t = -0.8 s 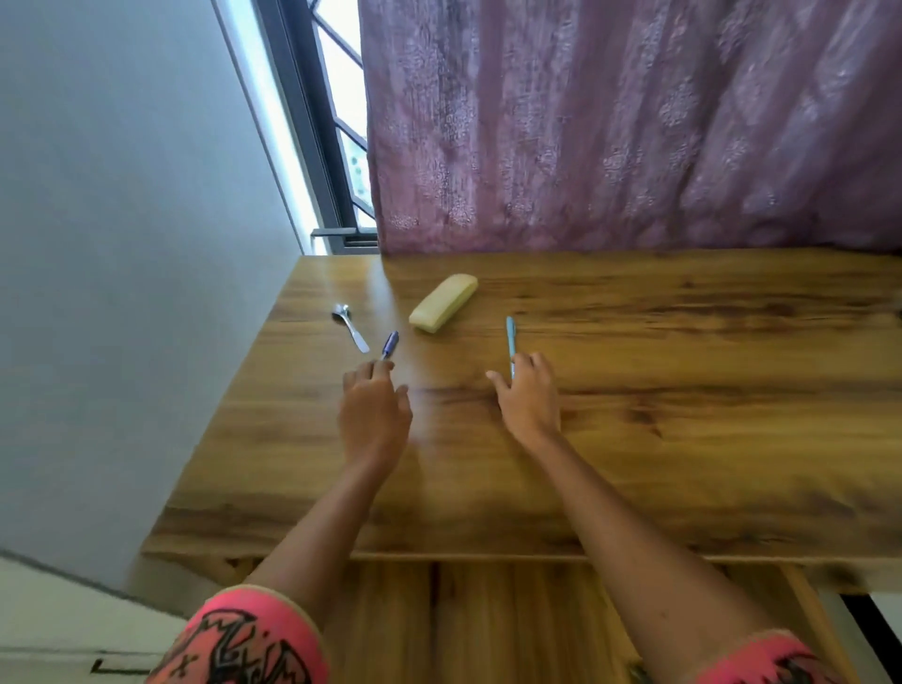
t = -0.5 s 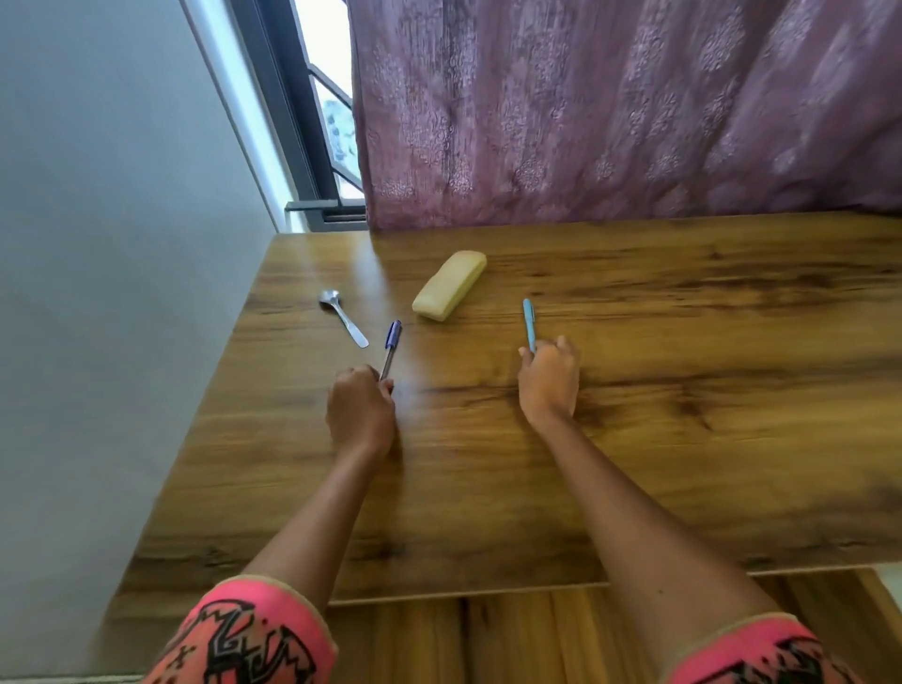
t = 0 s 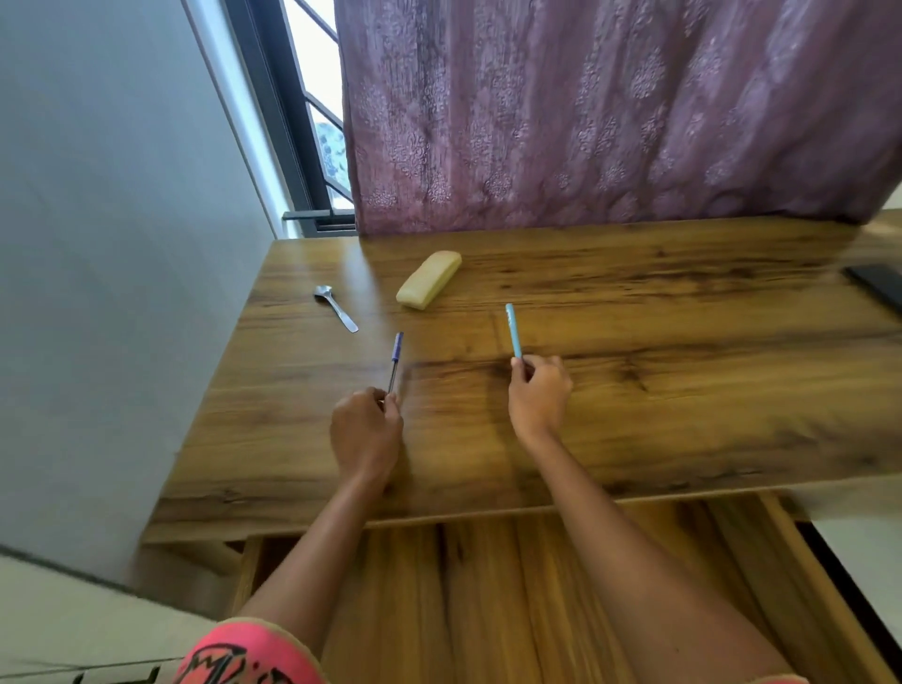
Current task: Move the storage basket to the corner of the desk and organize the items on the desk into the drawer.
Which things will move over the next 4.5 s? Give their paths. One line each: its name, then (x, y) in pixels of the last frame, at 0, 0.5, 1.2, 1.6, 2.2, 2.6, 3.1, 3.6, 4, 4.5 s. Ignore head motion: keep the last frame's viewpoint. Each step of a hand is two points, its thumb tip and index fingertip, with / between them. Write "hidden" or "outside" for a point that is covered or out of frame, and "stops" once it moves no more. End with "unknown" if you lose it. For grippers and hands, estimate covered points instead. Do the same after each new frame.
dark blue capped ballpoint pen: (392, 377) (511, 601) (488, 615) (493, 628) stops
light blue pen: (516, 343) (578, 558) (542, 607) (546, 616) (545, 608) stops
small metal spoon: (337, 309) (337, 309) (337, 309) (337, 309) (337, 309) (337, 309) (334, 302) (345, 344) (340, 508) outside
pale yellow oblong case: (428, 279) (428, 279) (428, 279) (428, 279) (428, 279) (428, 279) (427, 271) (423, 318) (418, 506) outside
left hand: (392, 395)/(392, 401) (512, 661)/(513, 651) (491, 659)/(497, 671) (501, 662)/(497, 678) (366, 411)/(362, 407) (350, 315)/(324, 319) (342, 305)/(308, 307) (337, 356)/(333, 366) (334, 554)/(343, 551) outside
right hand: (524, 359)/(522, 362) (601, 615)/(597, 596) (552, 638)/(557, 630) (552, 627)/(554, 620) (465, 379)/(466, 386) (399, 291)/(442, 271) (401, 286)/(446, 263) (400, 343)/(445, 309) (377, 574)/(442, 487) outside/(441, 655)

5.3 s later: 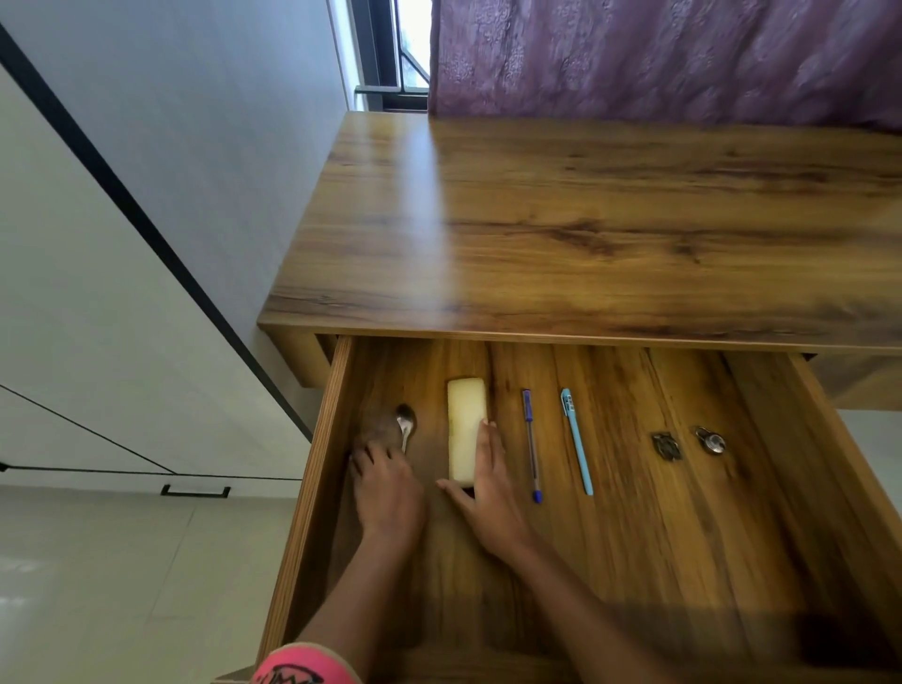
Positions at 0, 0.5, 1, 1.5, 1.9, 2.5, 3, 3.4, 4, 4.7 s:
wooden desk drawer: (578, 501) (578, 501) (578, 501) (573, 504) (574, 480) (563, 412) (558, 390) (552, 378) (538, 379) (538, 366)
left hand: (403, 462)/(390, 449) (432, 489)/(404, 456) outside/(500, 637) outside/(517, 677) outside/(511, 609) (529, 548)/(507, 445) (519, 455)/(499, 368) (514, 427)/(497, 344) (496, 423)/(485, 361) (488, 406)/(493, 347)
right hand: (433, 475)/(490, 416) (458, 491)/(501, 425) (587, 671)/(597, 594) outside outside/(641, 616) (553, 535)/(602, 447) (540, 451)/(584, 375) (544, 401)/(585, 341) (531, 390)/(584, 336) (554, 406)/(586, 349)

